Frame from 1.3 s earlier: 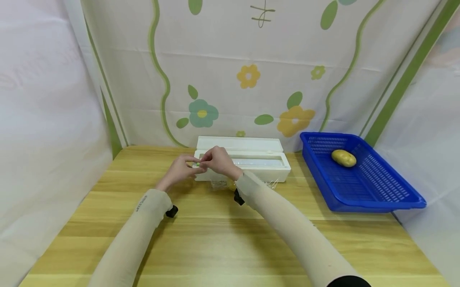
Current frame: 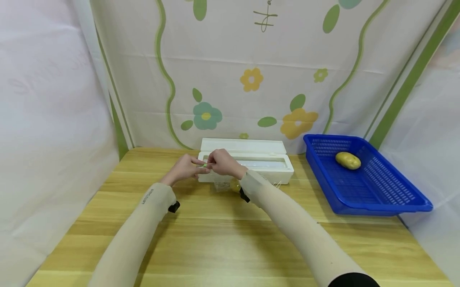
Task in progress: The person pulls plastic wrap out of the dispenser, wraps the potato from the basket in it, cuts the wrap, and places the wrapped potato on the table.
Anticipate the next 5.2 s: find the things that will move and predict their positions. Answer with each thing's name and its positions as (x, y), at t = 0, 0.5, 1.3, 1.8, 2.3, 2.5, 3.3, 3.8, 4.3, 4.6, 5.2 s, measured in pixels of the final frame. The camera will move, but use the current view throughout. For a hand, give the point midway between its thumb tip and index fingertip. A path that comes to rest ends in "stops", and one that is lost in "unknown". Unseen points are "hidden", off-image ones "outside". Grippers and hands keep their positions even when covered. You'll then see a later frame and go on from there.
clear plastic wrap sheet: (226, 185) (226, 185) (226, 185) (226, 185) (226, 185) (226, 185) (226, 185) (243, 184) stops
green slide cutter: (206, 166) (252, 166) (290, 167) stops
right hand: (207, 167) (252, 167) (293, 166) (292, 167) (291, 168) (291, 167) (293, 171) (280, 176) (282, 173) (283, 173) (281, 180)

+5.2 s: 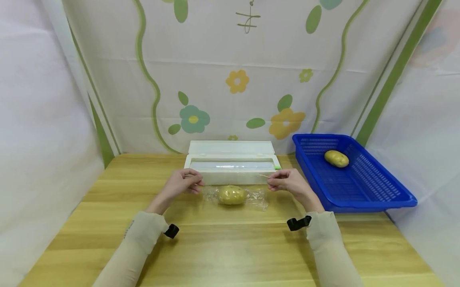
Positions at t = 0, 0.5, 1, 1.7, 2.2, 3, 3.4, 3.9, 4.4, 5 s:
yellow potato: (232, 195) (232, 195) (232, 195) (231, 199) (230, 194) (228, 198) (229, 204) (228, 204) (228, 204) (232, 201)
clear plastic wrap sheet: (234, 189) (234, 191) (233, 195) (234, 198) (240, 194) (234, 210) (233, 214) (232, 214) (237, 211) (237, 212)
left hand: (201, 178) (200, 183) (200, 194) (205, 199) (225, 191) (226, 193) (228, 198) (226, 200) (223, 205) (237, 222)
right hand: (269, 182) (269, 186) (265, 197) (259, 206) (252, 177) (233, 197) (233, 201) (232, 202) (243, 205) (251, 215)

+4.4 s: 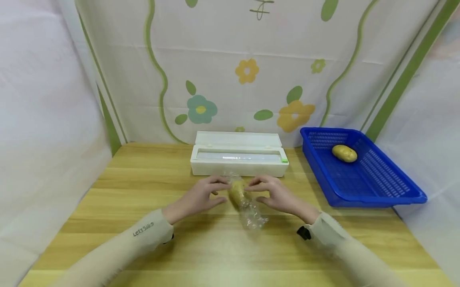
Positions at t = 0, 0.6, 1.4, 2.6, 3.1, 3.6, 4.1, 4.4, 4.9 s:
clear plastic wrap sheet: (244, 203) (244, 204) (244, 198) (239, 194) (237, 195) stops
left hand: (231, 196) (244, 213) (244, 213) (241, 203) stops
right hand: (250, 197) (257, 207) (250, 217) (245, 203) (242, 200) (243, 205) stops

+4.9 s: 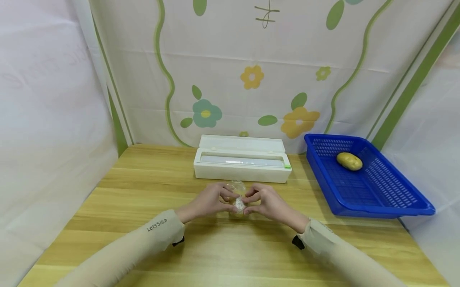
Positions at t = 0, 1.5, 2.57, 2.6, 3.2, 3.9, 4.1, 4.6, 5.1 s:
left hand: (239, 205) (233, 196) (238, 217) (238, 217) (240, 208) (239, 204) (239, 210) stops

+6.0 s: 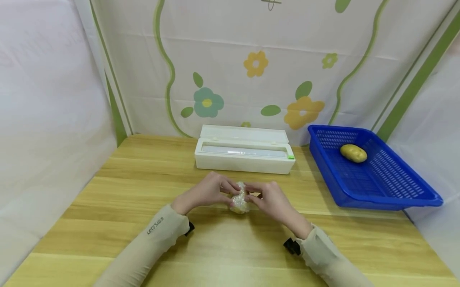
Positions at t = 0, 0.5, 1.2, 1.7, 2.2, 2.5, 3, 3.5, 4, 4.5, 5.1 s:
yellow potato: (239, 200) (240, 200) (243, 195) (246, 192) (245, 202) (245, 200) (244, 198) stops
clear plastic wrap sheet: (239, 199) (240, 198) (243, 194) (246, 191) (245, 202) (245, 200) (244, 198) stops
left hand: (238, 202) (240, 200) (240, 196) (243, 193) (242, 191) (244, 189) (244, 200) (242, 197) (243, 202) stops
right hand: (243, 195) (244, 193) (245, 199) (246, 194) (248, 193) (248, 186) (247, 202) (249, 198) stops

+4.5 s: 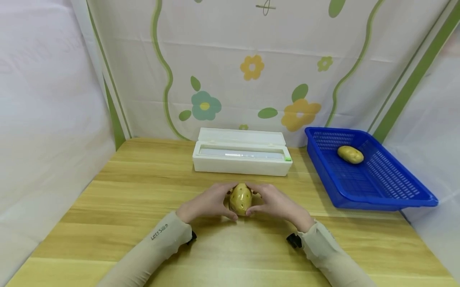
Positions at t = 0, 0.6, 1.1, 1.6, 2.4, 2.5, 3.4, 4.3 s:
yellow potato: (241, 199) (242, 198) (234, 197) (205, 187) (152, 173) (150, 173) (144, 178) (140, 179)
clear plastic wrap sheet: (241, 199) (242, 198) (234, 197) (205, 188) (152, 173) (150, 174) (144, 179) (140, 180)
left hand: (242, 204) (243, 201) (235, 199) (207, 189) (151, 174) (149, 175) (141, 179) (137, 178)
right hand: (245, 200) (245, 199) (249, 195) (253, 192) (260, 192) (260, 191) (261, 196) (263, 193)

